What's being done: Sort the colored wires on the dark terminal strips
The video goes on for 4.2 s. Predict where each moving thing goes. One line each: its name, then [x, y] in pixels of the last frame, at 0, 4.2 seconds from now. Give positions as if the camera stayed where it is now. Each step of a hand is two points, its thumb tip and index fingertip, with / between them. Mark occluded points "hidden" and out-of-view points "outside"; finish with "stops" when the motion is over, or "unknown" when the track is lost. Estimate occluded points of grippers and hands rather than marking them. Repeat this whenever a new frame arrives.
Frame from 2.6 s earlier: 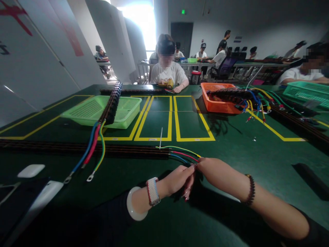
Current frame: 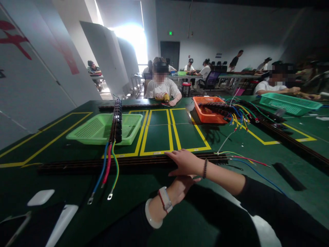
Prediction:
dark terminal strip with blue, red and yellow wires: [141, 163] [219, 114]

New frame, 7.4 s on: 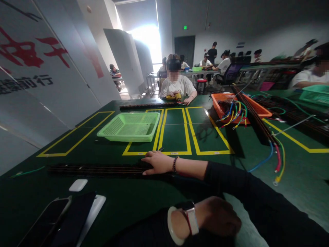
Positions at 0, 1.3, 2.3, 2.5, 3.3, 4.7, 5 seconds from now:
dark terminal strip with blue, red and green wires: [111, 170] [126, 173] [130, 174] [134, 174] [137, 176] stops
right hand: [145, 176]/[143, 161] [244, 166]/[237, 160] [204, 178]/[206, 174] [209, 174]/[211, 174] [208, 181]/[205, 177] [210, 176]/[208, 175] [210, 179]/[205, 174]

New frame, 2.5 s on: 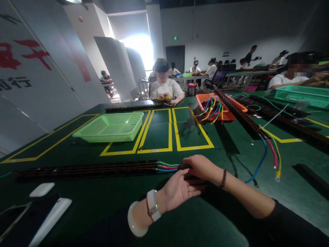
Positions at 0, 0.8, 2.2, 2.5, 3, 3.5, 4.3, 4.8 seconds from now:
dark terminal strip with blue, red and green wires: [97, 169] [101, 170] [101, 170] [101, 170] [101, 171] [102, 169] [103, 169] [104, 168]
left hand: [189, 170]/[199, 175] [179, 167]/[181, 167] [178, 165]/[182, 166] [179, 166]/[182, 165] [177, 163]/[186, 166] [179, 164]/[188, 167] [178, 163]/[189, 167] [180, 165]/[187, 170]
right hand: [185, 168]/[188, 168] [183, 174]/[180, 171] [185, 170]/[184, 169] [185, 173]/[181, 168] [195, 169]/[193, 170] [188, 158]/[189, 159] [190, 161]/[199, 164] [189, 162]/[199, 164]

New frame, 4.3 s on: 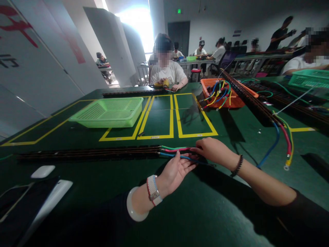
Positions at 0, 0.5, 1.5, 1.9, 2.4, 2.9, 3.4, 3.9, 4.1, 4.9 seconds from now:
left hand: [180, 150]/[191, 154] [182, 152]/[189, 157] [196, 163]/[206, 177] [197, 163]/[204, 174] [197, 163]/[205, 174] [186, 153]/[195, 156] [180, 150]/[186, 152] [181, 150]/[190, 153] [179, 149]/[190, 154] [181, 151]/[194, 156]
right hand: [192, 148]/[201, 151] [191, 149]/[201, 152] [203, 159]/[188, 157] [188, 150]/[185, 140] [183, 159]/[185, 154] [185, 152]/[188, 153] [188, 157]/[185, 155] [196, 158]/[196, 154] [196, 154]/[197, 155] [191, 147]/[196, 146]

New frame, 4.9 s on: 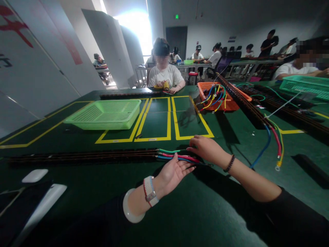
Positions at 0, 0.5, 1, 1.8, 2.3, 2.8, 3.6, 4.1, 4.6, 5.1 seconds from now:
left hand: [178, 153]/[191, 157] [178, 153]/[190, 157] [178, 153]/[189, 160] [181, 154]/[192, 162] [188, 161]/[195, 167] [189, 161]/[195, 167] [184, 155]/[196, 161] [177, 152]/[183, 154] [177, 152]/[184, 155] [176, 150]/[188, 156]
right hand: [188, 149]/[193, 148] [189, 157]/[198, 160] [189, 152]/[195, 155] [198, 159]/[190, 159] [194, 159]/[186, 160] [185, 153]/[184, 144] [185, 155]/[188, 155] [186, 158]/[185, 158] [188, 161]/[187, 159] [193, 159]/[197, 159]

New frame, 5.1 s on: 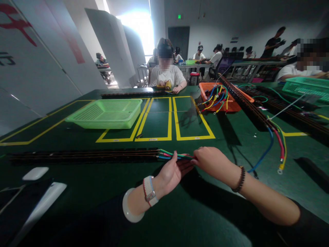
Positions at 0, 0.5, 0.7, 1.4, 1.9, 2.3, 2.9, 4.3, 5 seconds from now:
dark terminal strip with blue, red and green wires: [95, 155] [95, 155] [95, 154] [95, 154] [95, 154] [95, 153] [96, 153] [93, 153] [86, 149]
left hand: [176, 151]/[188, 157] [180, 153]/[190, 157] [180, 153]/[190, 158] [179, 154]/[190, 158] [181, 154]/[189, 158] [181, 156]/[188, 159] [182, 155]/[188, 158] [188, 162]/[194, 169] [187, 160]/[193, 166]
right hand: [193, 160]/[198, 160] [191, 147]/[194, 150] [190, 145]/[193, 146] [191, 159]/[202, 162] [191, 149]/[200, 153] [190, 152]/[201, 154] [197, 165]/[185, 158] [188, 144]/[187, 145] [183, 159]/[183, 151]

